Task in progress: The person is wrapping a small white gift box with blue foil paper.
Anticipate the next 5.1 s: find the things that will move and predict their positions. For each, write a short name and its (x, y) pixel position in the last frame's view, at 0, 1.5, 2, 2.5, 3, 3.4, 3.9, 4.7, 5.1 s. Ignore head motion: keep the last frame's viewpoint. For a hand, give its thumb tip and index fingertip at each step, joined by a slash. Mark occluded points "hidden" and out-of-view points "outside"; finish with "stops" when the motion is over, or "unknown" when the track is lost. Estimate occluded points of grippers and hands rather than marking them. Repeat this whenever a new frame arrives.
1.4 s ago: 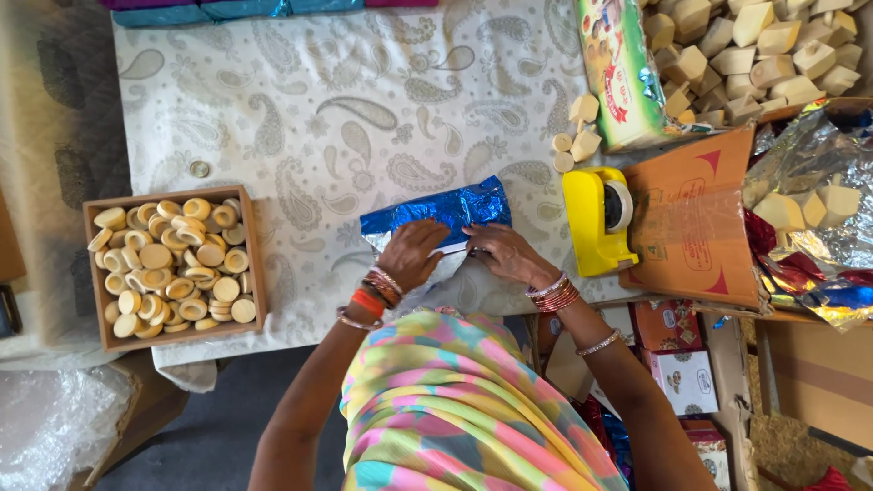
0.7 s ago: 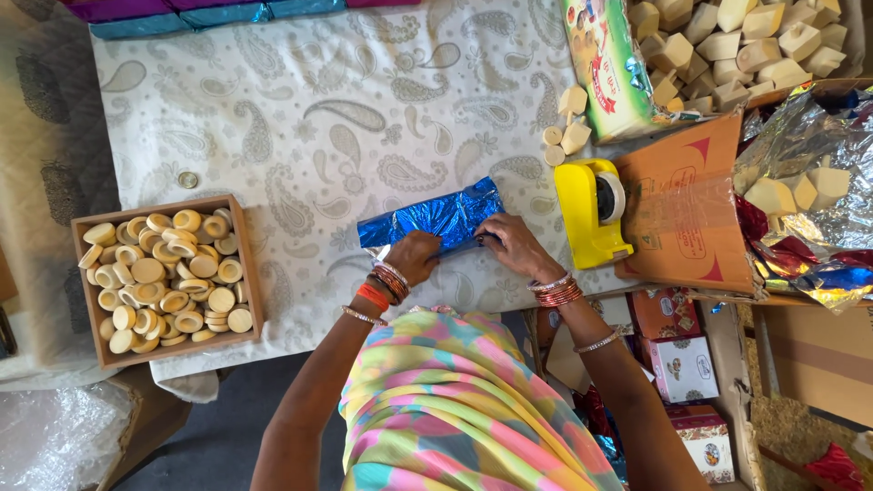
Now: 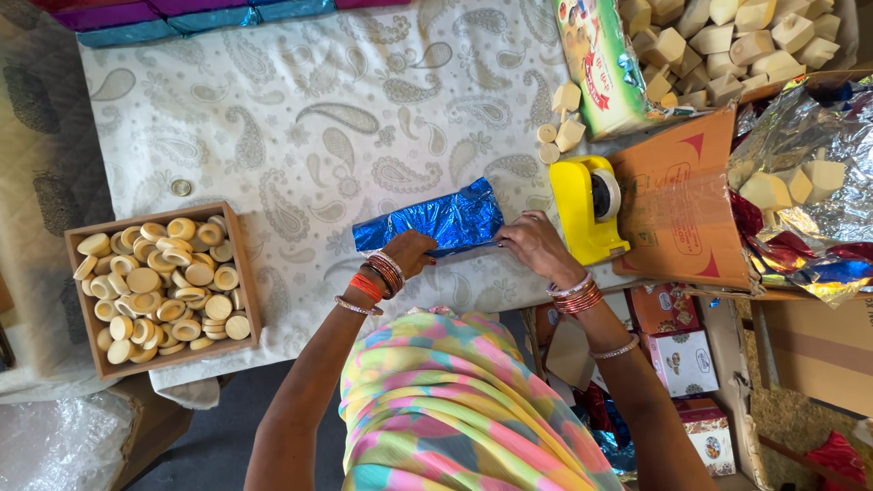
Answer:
left hand: (433, 262)/(431, 253) (412, 281)/(424, 254) (403, 270)/(407, 253) (434, 265)/(426, 241) (425, 251)/(419, 239) (424, 248)/(419, 240) stops
right hand: (504, 245)/(499, 241) (467, 256)/(468, 239) (466, 253)/(456, 225) (462, 248)/(457, 226) (459, 240)/(460, 230) (464, 232)/(467, 222) (510, 238)/(512, 220) (445, 208)/(450, 203) (446, 242)/(445, 215)

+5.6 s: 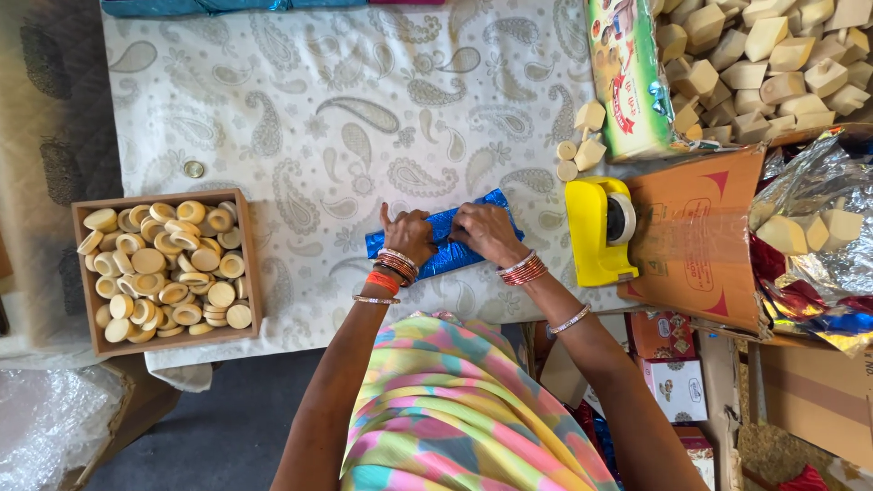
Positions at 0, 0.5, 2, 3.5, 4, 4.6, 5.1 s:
gift box in blue foil paper: (443, 237) (443, 239) (445, 244) (440, 266) (445, 265) (445, 267) (447, 272)
left hand: (433, 251)/(428, 243) (433, 244)/(425, 218) (434, 248)/(428, 213) (389, 268)/(401, 270) (415, 287)/(405, 267) (407, 296)/(399, 256) (417, 297)/(414, 281)
right hand: (452, 238)/(458, 230) (451, 234)/(459, 224) (446, 211)/(459, 190) (486, 286)/(471, 259) (471, 291)/(483, 251) (486, 278)/(477, 264) (477, 301)/(487, 272)

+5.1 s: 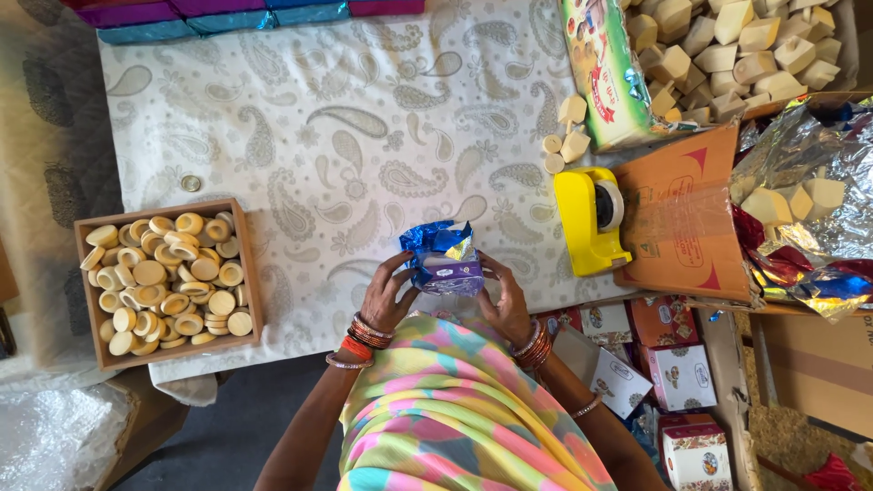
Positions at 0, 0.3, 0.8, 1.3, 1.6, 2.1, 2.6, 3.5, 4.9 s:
left hand: (416, 287)/(411, 270) (422, 289)/(425, 270) (423, 291)/(433, 277) (429, 286)/(434, 268) (432, 282)/(431, 269) (430, 279)/(436, 262) (430, 280)/(437, 262) (423, 275)/(424, 271) (414, 279)/(436, 272)
right hand: (474, 287)/(482, 257) (474, 291)/(482, 252) (473, 292)/(477, 262) (467, 287)/(463, 261) (461, 285)/(461, 261) (484, 267)/(470, 258) (455, 261)/(446, 242) (461, 273)/(447, 264) (446, 271)/(435, 257)

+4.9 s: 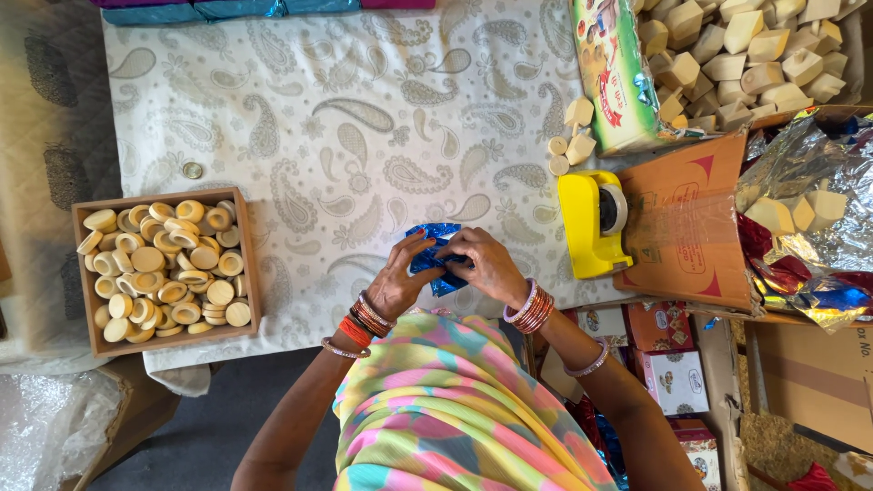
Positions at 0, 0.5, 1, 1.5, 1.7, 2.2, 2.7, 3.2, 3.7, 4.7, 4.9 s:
left hand: (418, 276)/(440, 270) (424, 270)/(433, 252) (425, 273)/(431, 251) (426, 276)/(426, 269) (425, 274)/(426, 274) (424, 275)/(432, 265) (427, 273)/(429, 262) (434, 263)/(432, 253) (439, 257)/(434, 247) (440, 256)/(436, 236) (439, 250)/(432, 241)
right hand: (450, 270)/(440, 255) (450, 274)/(443, 265) (452, 274)/(437, 262) (453, 279)/(447, 273) (454, 279)/(451, 272) (454, 303)/(455, 266) (457, 276)/(451, 261) (455, 265)/(453, 256) (459, 257)/(454, 249) (455, 254)/(450, 245) (452, 254)/(449, 245)

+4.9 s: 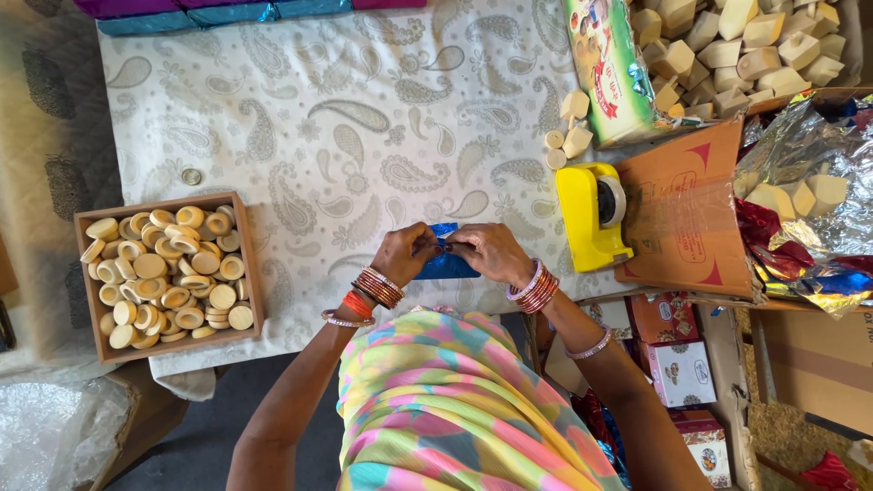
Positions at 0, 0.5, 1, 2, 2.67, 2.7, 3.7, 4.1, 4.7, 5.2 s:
gift box in blue foil paper: (445, 254) (444, 254) (443, 257) (437, 241) (431, 217) (430, 217) (430, 216) (432, 216) (433, 208) (434, 208)
left hand: (438, 250)/(431, 241) (436, 247)/(418, 225) (436, 259)/(418, 230) (418, 261)/(407, 253) (414, 260)/(399, 241) (415, 263)/(398, 241) (430, 262)/(397, 234) (432, 257)/(397, 235) (443, 247)/(404, 235) (444, 247)/(405, 236)
right hand: (451, 253)/(448, 245) (449, 249)/(447, 239) (449, 258)/(445, 253) (443, 279)/(446, 274) (433, 265)/(434, 256) (433, 265)/(434, 256) (430, 252)/(433, 233) (446, 245)/(446, 233) (639, 266)/(645, 258) (625, 261)/(621, 246)

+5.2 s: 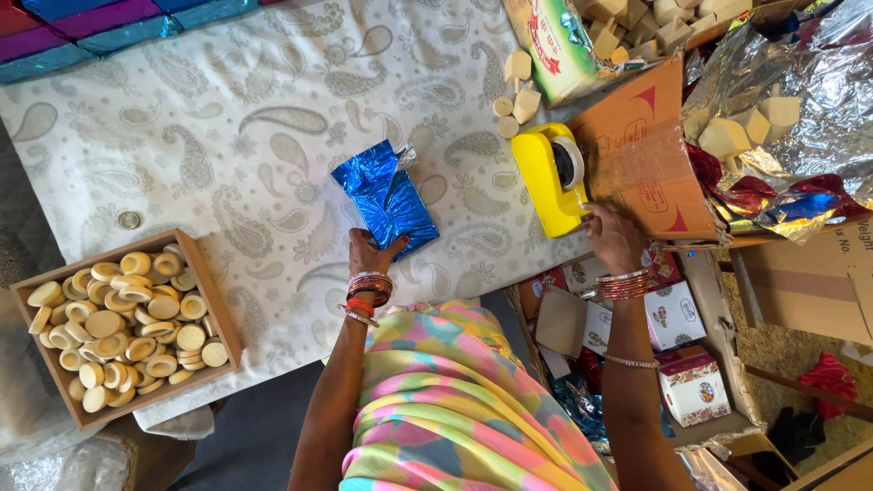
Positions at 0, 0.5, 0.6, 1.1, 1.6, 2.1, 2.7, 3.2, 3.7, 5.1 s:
right hand: (591, 219)/(585, 203) (591, 216)/(583, 207) (595, 210)/(588, 199) (590, 219)/(592, 202) (594, 224)/(605, 215) (588, 227)/(600, 220) (588, 226)/(600, 217) (579, 241)/(597, 234) (439, 257)/(439, 252) (414, 240)/(412, 235)

